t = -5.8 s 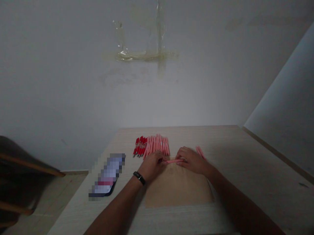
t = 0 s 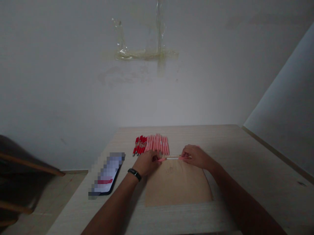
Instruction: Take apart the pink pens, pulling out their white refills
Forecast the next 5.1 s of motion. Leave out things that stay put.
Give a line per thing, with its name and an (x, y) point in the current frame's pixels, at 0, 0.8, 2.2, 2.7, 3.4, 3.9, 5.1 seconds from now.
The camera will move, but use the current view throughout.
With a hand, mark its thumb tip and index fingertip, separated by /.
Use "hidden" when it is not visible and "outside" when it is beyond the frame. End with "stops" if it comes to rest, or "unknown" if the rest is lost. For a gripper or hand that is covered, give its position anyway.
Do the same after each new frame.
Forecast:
pink pen barrel: (159, 160) (166, 169) stops
short pink pen tip section: (184, 157) (184, 157) (179, 162) (178, 162) (177, 164) (180, 161) (185, 158)
white pen refill: (173, 158) (173, 158) (169, 162) (168, 163) (169, 164) (169, 161) (169, 159)
left hand: (159, 163)/(157, 162) (165, 174)/(164, 169) (166, 163)/(165, 164) (169, 164)/(167, 165) (171, 166)/(167, 166) (165, 163)/(164, 164) (160, 161)/(162, 161)
right hand: (183, 160)/(184, 158) (183, 159)/(183, 158) (177, 163)/(177, 162) (175, 164)/(176, 163) (174, 165)/(176, 164) (179, 163)/(178, 161) (184, 160)/(185, 159)

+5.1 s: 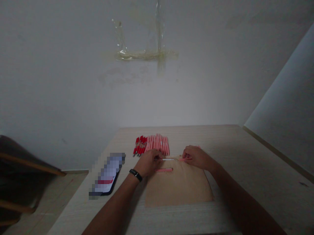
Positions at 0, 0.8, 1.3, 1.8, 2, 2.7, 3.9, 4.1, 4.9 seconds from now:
pink pen barrel: (165, 170) (165, 170) (165, 170) (165, 170) (165, 170) (165, 170) (167, 169) (169, 168) (170, 164)
left hand: (160, 161)/(162, 161) (161, 162)/(163, 161) (163, 161)/(163, 161) (163, 162)/(163, 163) (163, 162)/(163, 163) (161, 166)/(163, 164) (170, 171)/(165, 169) (170, 170)/(167, 168) (166, 166)/(165, 165)
right hand: (184, 161)/(185, 159) (182, 165)/(184, 161) (179, 163)/(179, 162) (178, 160)/(179, 161) (180, 159)/(180, 159) (182, 159)/(182, 159) (177, 166)/(177, 164) (175, 169)/(174, 167) (175, 167)/(177, 166)

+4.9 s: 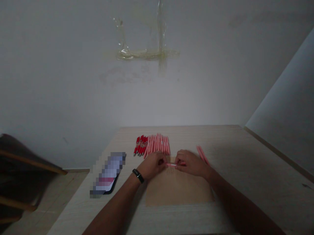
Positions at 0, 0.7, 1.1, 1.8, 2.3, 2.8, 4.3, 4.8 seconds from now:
right hand: (176, 167)/(178, 166) (174, 173)/(175, 169) (175, 171)/(175, 168) (176, 172)/(177, 170) (179, 172)/(180, 170) (183, 169)/(183, 168) (178, 167)/(179, 166) (180, 171)/(180, 168)

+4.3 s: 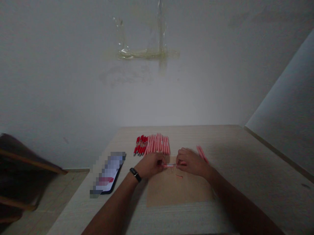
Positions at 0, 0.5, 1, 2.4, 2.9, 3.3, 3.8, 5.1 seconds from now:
small red pen plunger: (180, 176) (180, 176) (180, 176) (180, 176) (180, 176) (180, 176) (180, 176) (182, 162)
small white pen clicker piece: hidden hidden hidden (175, 169) (175, 169) (175, 168) (174, 165) (171, 164)
left hand: (167, 167)/(165, 167) (167, 170)/(164, 168) (163, 174)/(164, 172) (160, 158)/(161, 157) (161, 159)/(162, 159) (171, 168)/(167, 165) (173, 167)/(172, 167) (170, 166)/(168, 166)
right hand: (178, 167)/(179, 166) (180, 171)/(180, 168) (179, 167)/(181, 165) (185, 157)/(186, 157) (182, 161)/(184, 160) (178, 170)/(179, 168) (178, 166)/(180, 165) (182, 164)/(182, 162)

